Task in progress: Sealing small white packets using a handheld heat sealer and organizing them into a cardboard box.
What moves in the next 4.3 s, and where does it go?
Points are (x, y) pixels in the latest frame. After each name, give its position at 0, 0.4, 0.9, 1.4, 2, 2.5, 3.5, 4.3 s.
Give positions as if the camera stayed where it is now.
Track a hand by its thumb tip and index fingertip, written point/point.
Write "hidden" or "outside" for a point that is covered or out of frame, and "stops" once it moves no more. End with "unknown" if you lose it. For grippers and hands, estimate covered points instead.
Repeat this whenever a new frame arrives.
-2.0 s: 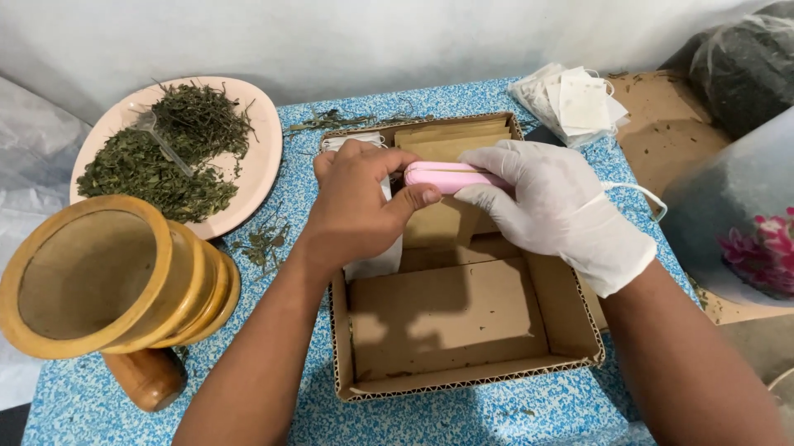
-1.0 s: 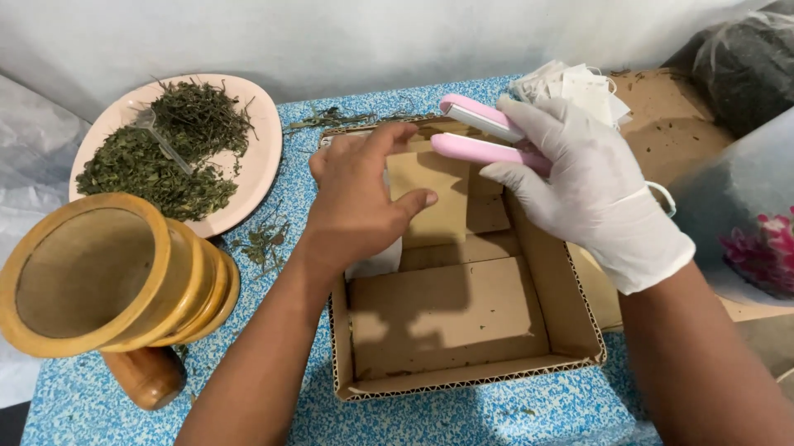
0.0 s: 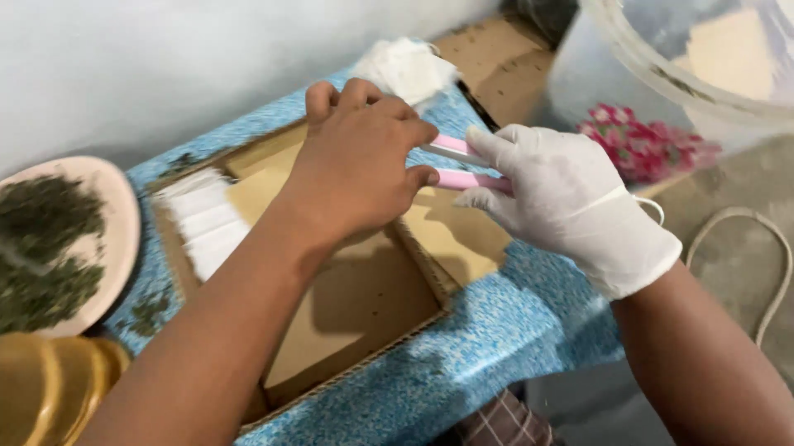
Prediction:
pink handheld heat sealer: (478, 167) (511, 190) (516, 196) (506, 199) (490, 204) stops
brown paper pouch: (263, 192) (263, 192) (263, 192) (263, 192) (281, 214) (277, 201) (295, 183) (291, 181)
white tea bag packet: (226, 251) (226, 251) (226, 251) (226, 251) (226, 251) (226, 251) (226, 251) (233, 277)
left hand: (434, 173)/(434, 148) (482, 191)/(469, 176) (482, 191)/(477, 176) (376, 171)/(361, 120) (251, 209)/(223, 180) (254, 163)/(234, 127) (263, 205)/(234, 160) (229, 255)/(231, 266)
right hand: (470, 198)/(487, 156) (495, 218)/(521, 180) (493, 214)/(530, 168) (409, 197)/(407, 153) (323, 228)/(330, 240) (311, 167)/(267, 97) (330, 160)/(329, 165) (304, 245)/(272, 254)

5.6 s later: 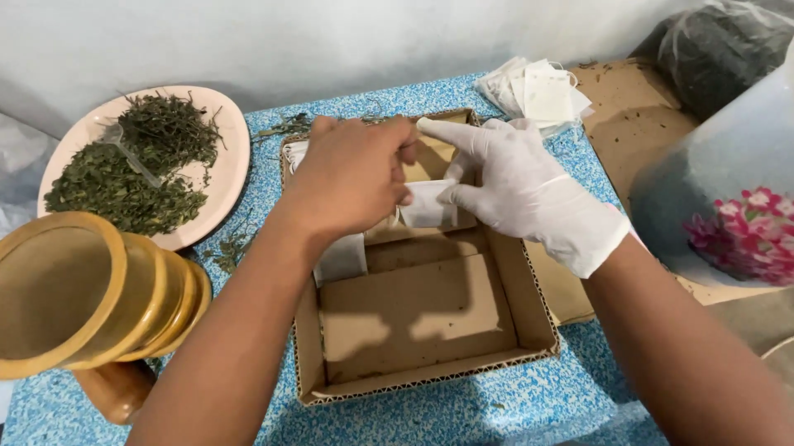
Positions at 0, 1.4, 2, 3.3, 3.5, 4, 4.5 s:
pink handheld heat sealer: hidden (666, 266) (678, 238) (437, 183) (444, 166) (459, 150) (453, 157)
left hand: (392, 184)/(413, 167) (632, 225)/(612, 210) (608, 240)/(650, 161) (383, 214)/(378, 163) (397, 237)/(368, 120) (403, 199)/(387, 165) (411, 196)/(398, 170)
right hand: (452, 195)/(417, 124) (605, 246)/(616, 213) (644, 268)/(667, 204) (426, 209)/(423, 151) (436, 190)/(441, 129) (452, 177)/(458, 118) (443, 184)/(461, 108)

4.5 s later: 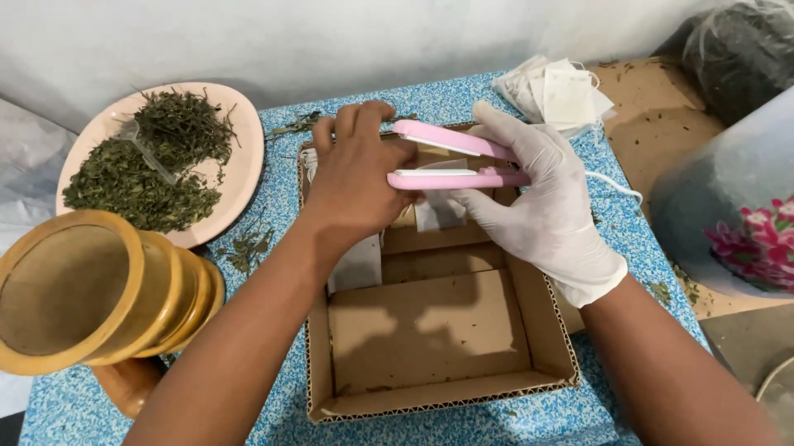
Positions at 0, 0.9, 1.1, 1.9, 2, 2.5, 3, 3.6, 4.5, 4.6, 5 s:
pink handheld heat sealer: (471, 161) (468, 167) (467, 163) (468, 176) (471, 176) (467, 179) (467, 179) (459, 181) (460, 188) stops
white tea bag packet: (440, 198) (417, 194) (414, 201) (424, 191) (427, 189) (424, 196) (418, 202) (418, 202) (421, 209) stops
left hand: (424, 197)/(411, 170) (385, 185)/(366, 173) (388, 187)/(363, 174) (376, 187)/(357, 178) (378, 190)/(361, 178) (387, 190)/(361, 179) (388, 195)/(380, 161) (385, 198)/(377, 166) (420, 224)/(415, 166) (422, 226)/(417, 169) (417, 214)/(405, 192)
right hand: (458, 186)/(478, 109) (459, 191)/(464, 125) (460, 189)/(466, 126) (462, 196)/(460, 143) (469, 196)/(462, 142) (464, 199)/(460, 149) (465, 198)/(460, 152) (458, 203)/(450, 150) (465, 199)/(453, 161) (465, 202)/(450, 163) (454, 206)/(456, 156)

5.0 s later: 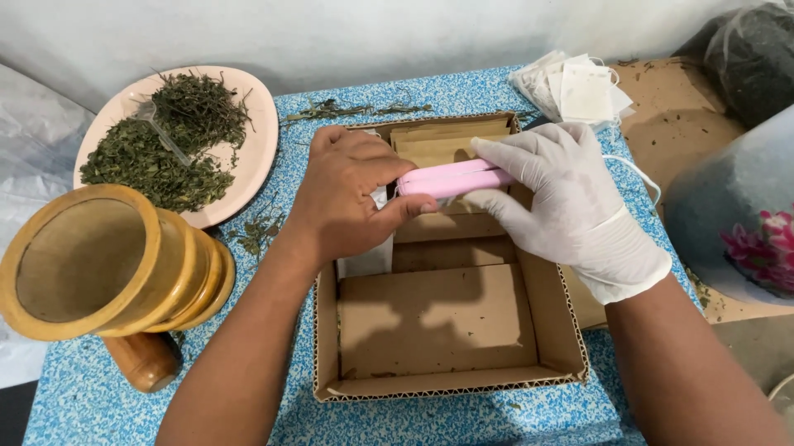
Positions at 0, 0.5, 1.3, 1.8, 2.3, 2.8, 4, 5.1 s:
right hand: (469, 196)/(473, 146) (475, 193)/(485, 161) (457, 214)/(461, 145) (488, 189)/(476, 155) (490, 191)/(480, 149) (485, 187)/(481, 142) (484, 187)/(487, 134) (486, 190)/(485, 136)

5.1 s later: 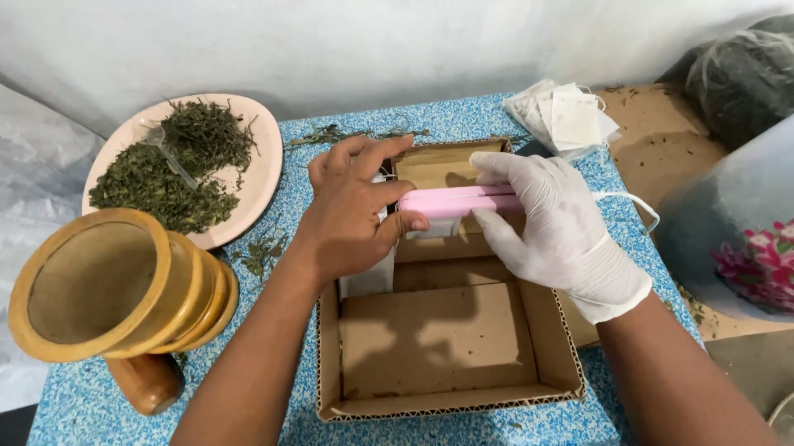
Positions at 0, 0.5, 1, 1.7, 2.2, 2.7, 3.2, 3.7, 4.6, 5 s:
right hand: (481, 212)/(479, 161) (478, 210)/(479, 156) (483, 211)/(483, 181) (488, 209)/(483, 174) (486, 208)/(485, 164) (483, 208)/(485, 173) (487, 210)/(487, 170) (485, 207)/(483, 166) (484, 207)/(480, 178) (485, 206)/(481, 191)

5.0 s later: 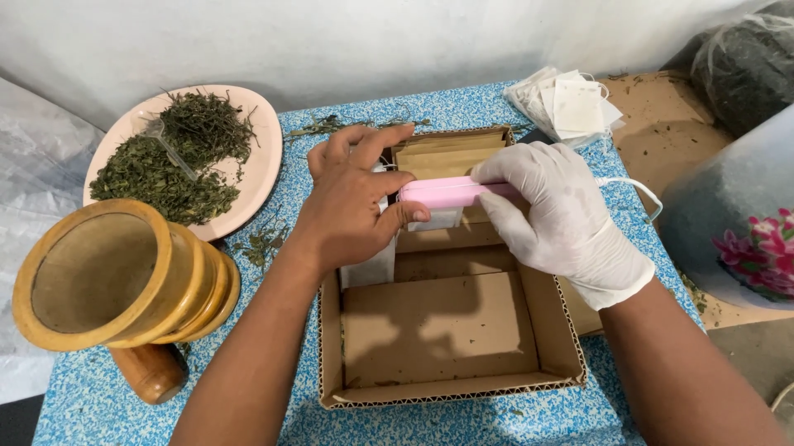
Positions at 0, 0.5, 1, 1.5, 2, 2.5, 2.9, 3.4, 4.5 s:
right hand: (485, 195)/(481, 179) (485, 195)/(480, 154) (487, 189)/(476, 179) (485, 195)/(481, 177) (485, 194)/(484, 165) (484, 194)/(481, 177) (483, 195)/(480, 178) (483, 193)/(482, 160) (483, 194)/(483, 154)

